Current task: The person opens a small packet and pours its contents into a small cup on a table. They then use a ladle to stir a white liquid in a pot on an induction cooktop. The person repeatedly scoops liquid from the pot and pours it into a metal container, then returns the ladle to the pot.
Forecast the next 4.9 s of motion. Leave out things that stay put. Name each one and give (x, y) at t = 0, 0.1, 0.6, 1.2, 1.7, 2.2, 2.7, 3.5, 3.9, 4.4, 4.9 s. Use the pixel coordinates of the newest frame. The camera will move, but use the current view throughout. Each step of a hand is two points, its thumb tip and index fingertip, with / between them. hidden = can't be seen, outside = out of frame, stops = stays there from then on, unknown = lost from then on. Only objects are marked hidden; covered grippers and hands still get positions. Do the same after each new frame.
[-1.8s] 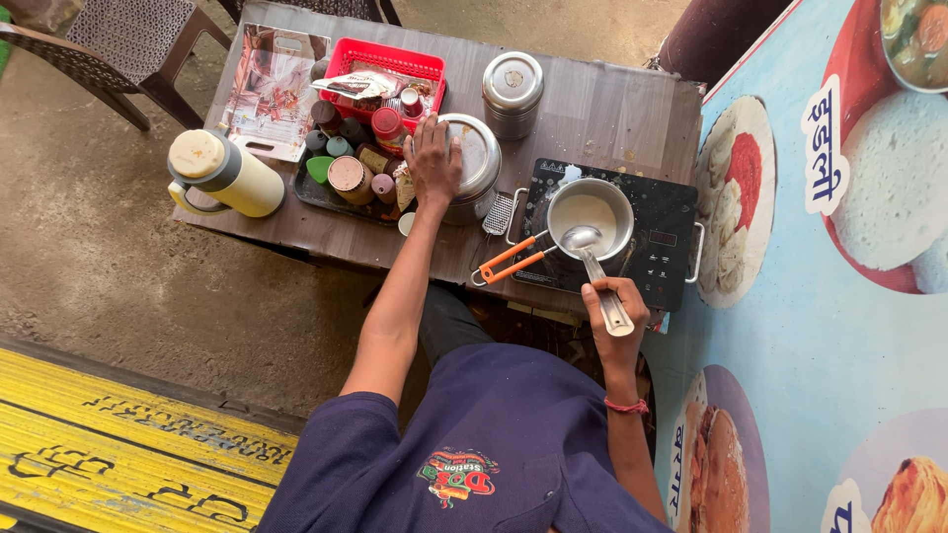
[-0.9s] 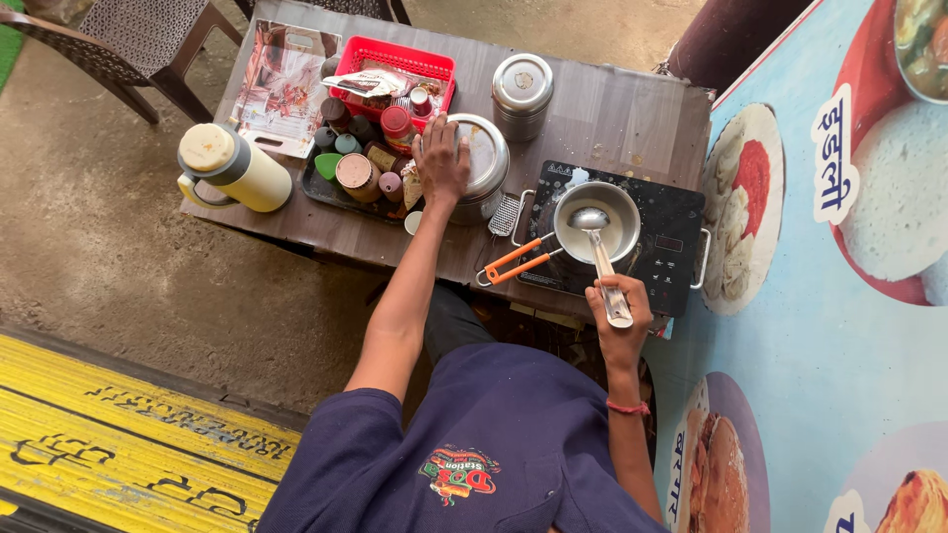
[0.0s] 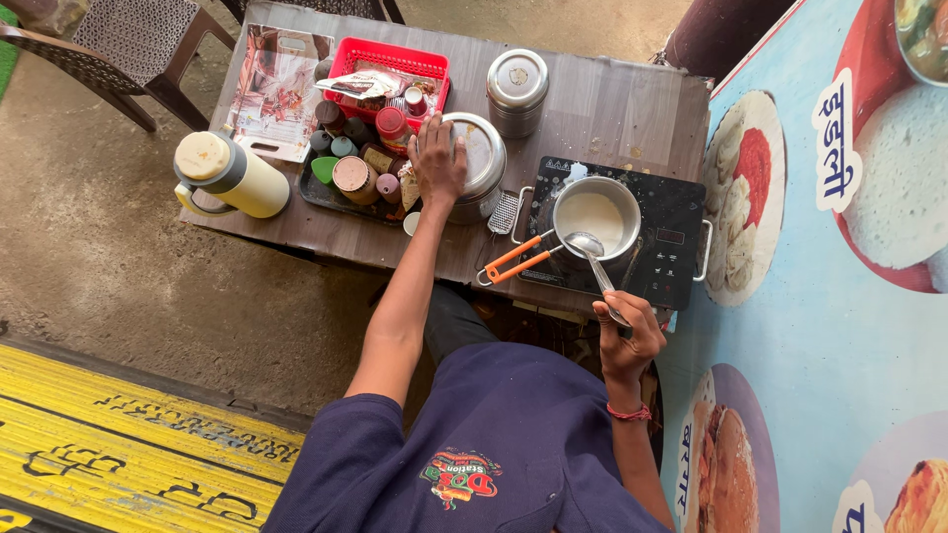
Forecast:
steel ladle: (598, 272) (598, 271) (604, 259) (584, 250) (584, 266) (581, 246) (581, 245) (592, 260) (595, 264) (594, 275) (595, 272)
right hand: (595, 300)/(608, 296) (593, 300)/(606, 294) (607, 294)/(609, 281) (580, 295)/(574, 279) (589, 304)/(585, 288) (578, 295)/(574, 279) (574, 293)/(573, 275) (592, 302)/(589, 287) (603, 300)/(595, 283) (608, 317)/(598, 299) (605, 316)/(596, 296)

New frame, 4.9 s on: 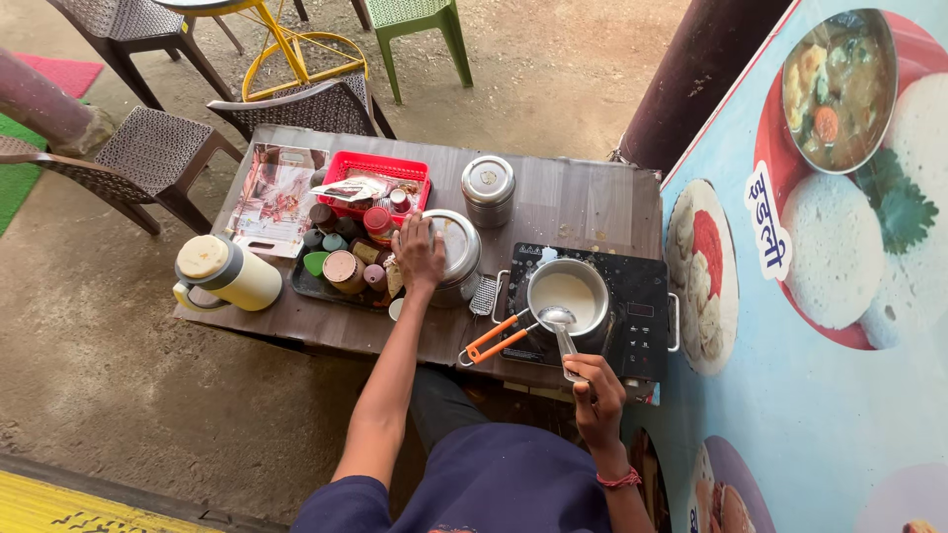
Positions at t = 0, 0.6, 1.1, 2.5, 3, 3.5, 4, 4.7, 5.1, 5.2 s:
steel ladle: (564, 341) (559, 331) (568, 323) (583, 324) (568, 337) (564, 324) (568, 321) (568, 327) stops
right hand: (576, 382)/(568, 363) (569, 379)/(560, 358) (577, 364)/(571, 353) (598, 368)/(591, 349) (597, 378)/(585, 363) (583, 376)/(572, 357) (584, 367)/(576, 356) (584, 372)/(576, 359) (567, 368)/(566, 357) (568, 369)/(569, 359)

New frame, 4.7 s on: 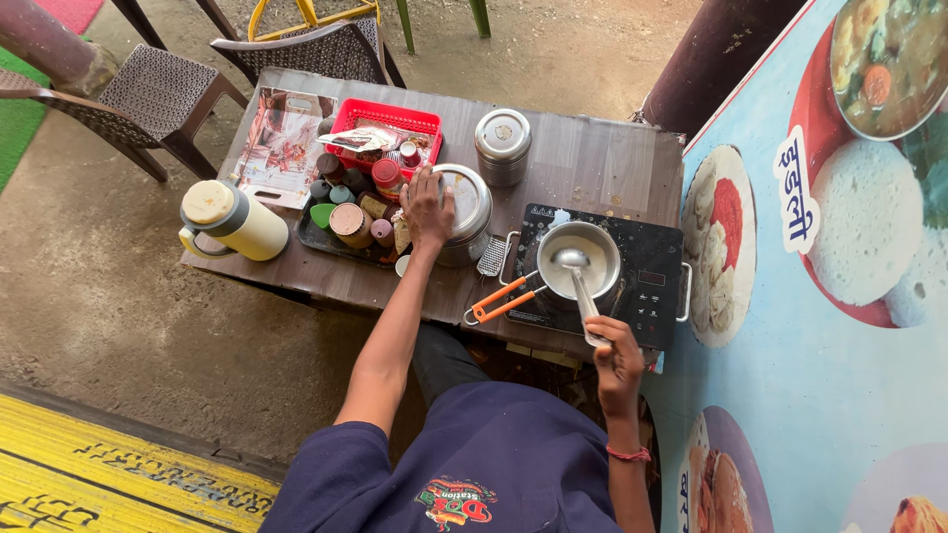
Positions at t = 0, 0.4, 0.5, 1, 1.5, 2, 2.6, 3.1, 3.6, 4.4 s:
steel ladle: (582, 293) (576, 291) (578, 296) (579, 306) (559, 287) (574, 299) (578, 312) (575, 302) (576, 283) (600, 291)
right hand: (597, 339)/(589, 326) (578, 334)/(578, 323) (579, 336)/(581, 326) (602, 339)/(593, 334) (556, 339)/(553, 324) (555, 340)/(561, 329) (588, 351)/(580, 340) (597, 345)/(584, 330) (587, 324)/(583, 316) (621, 330)/(612, 316)

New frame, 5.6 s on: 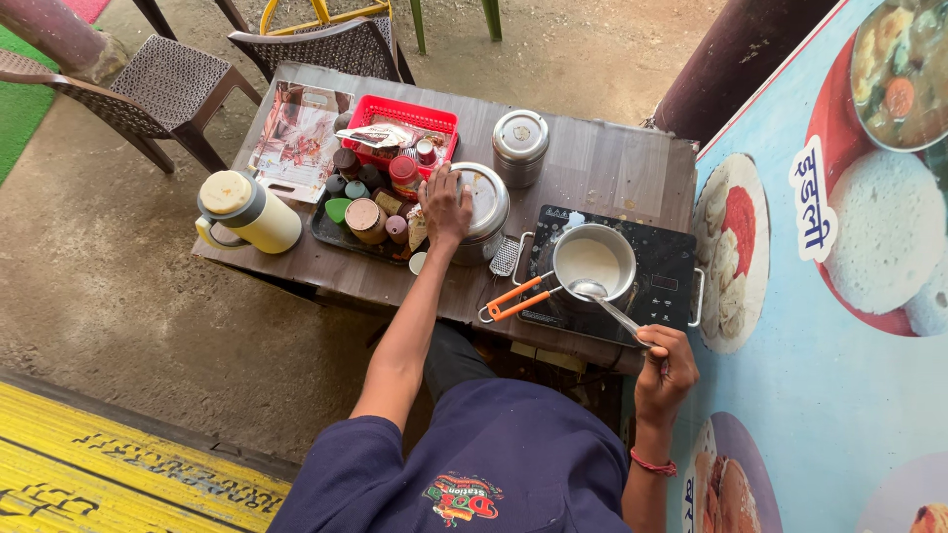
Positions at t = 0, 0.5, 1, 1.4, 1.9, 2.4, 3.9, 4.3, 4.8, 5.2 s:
steel ladle: (615, 312) (596, 309) (583, 300) (590, 284) (600, 282) (600, 284) (567, 293) (583, 287) (591, 305) (578, 287)
right hand: (653, 334)/(642, 333) (614, 335)/(607, 328) (575, 339)/(576, 330) (581, 331)/(580, 319) (588, 342)/(589, 313) (587, 331)/(590, 311) (548, 340)/(557, 318) (568, 329)/(582, 311) (614, 342)/(607, 325) (576, 336)/(578, 315)

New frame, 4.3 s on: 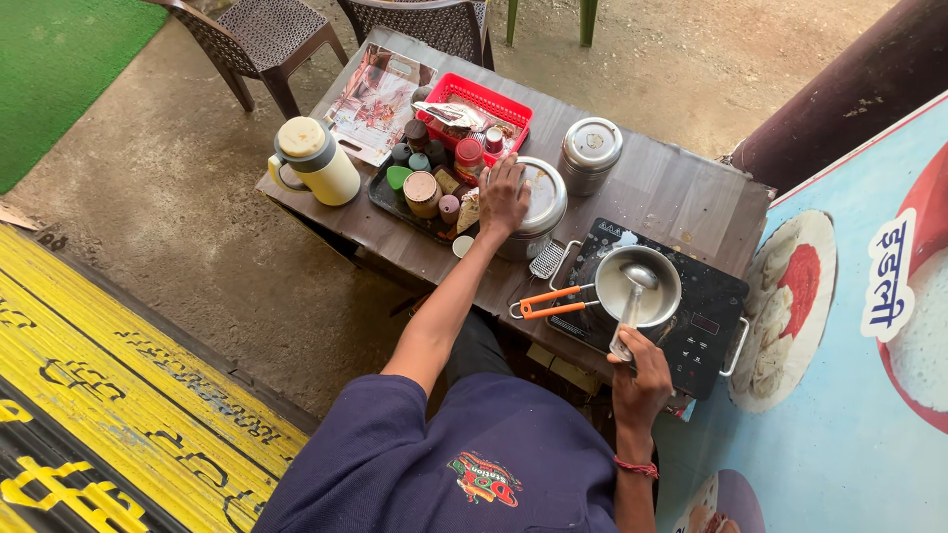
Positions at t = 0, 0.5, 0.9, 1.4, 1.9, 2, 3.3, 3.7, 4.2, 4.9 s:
steel ladle: (630, 308) (635, 328) (625, 306) (632, 306) (643, 319) (645, 325) (654, 322) (652, 325) (641, 325) (643, 320)
right hand: (605, 346)/(623, 332) (652, 370)/(645, 351) (613, 355)/(618, 335) (621, 353)/(626, 333) (677, 369)/(661, 348) (676, 371)/(661, 351) (688, 362)/(687, 357) (675, 370)/(677, 360) (686, 384)/(685, 363) (684, 369)/(674, 378)

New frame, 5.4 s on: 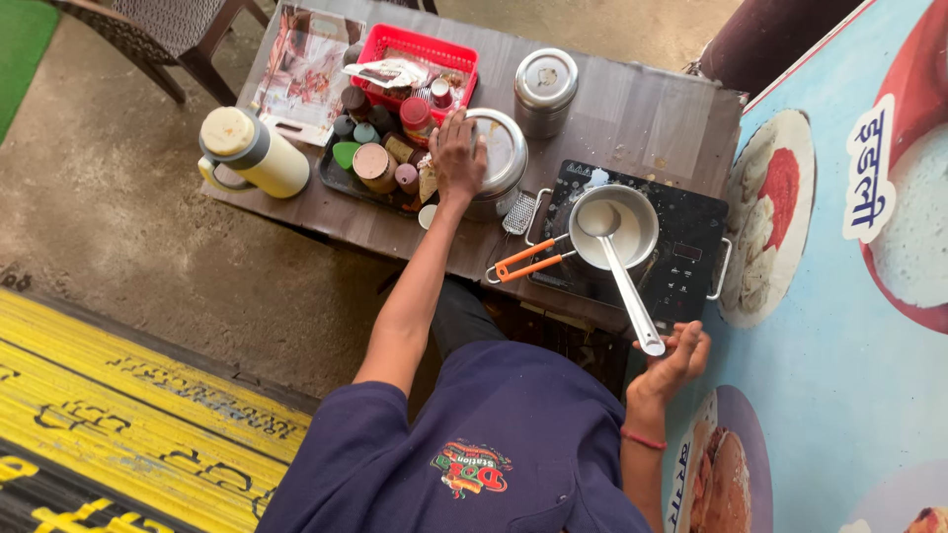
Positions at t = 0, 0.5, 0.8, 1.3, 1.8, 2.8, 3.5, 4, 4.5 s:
steel ladle: (622, 278) (621, 277) (622, 279) (624, 280) (625, 277) (641, 277) (640, 277) (650, 277) (627, 270)
right hand: (698, 327)/(678, 331) (641, 326)/(643, 315) (654, 321)/(647, 310) (635, 316)/(649, 298) (654, 301)/(643, 288) (648, 304)/(654, 288) (670, 318)/(667, 301) (657, 320)/(659, 299) (634, 303)/(636, 282)

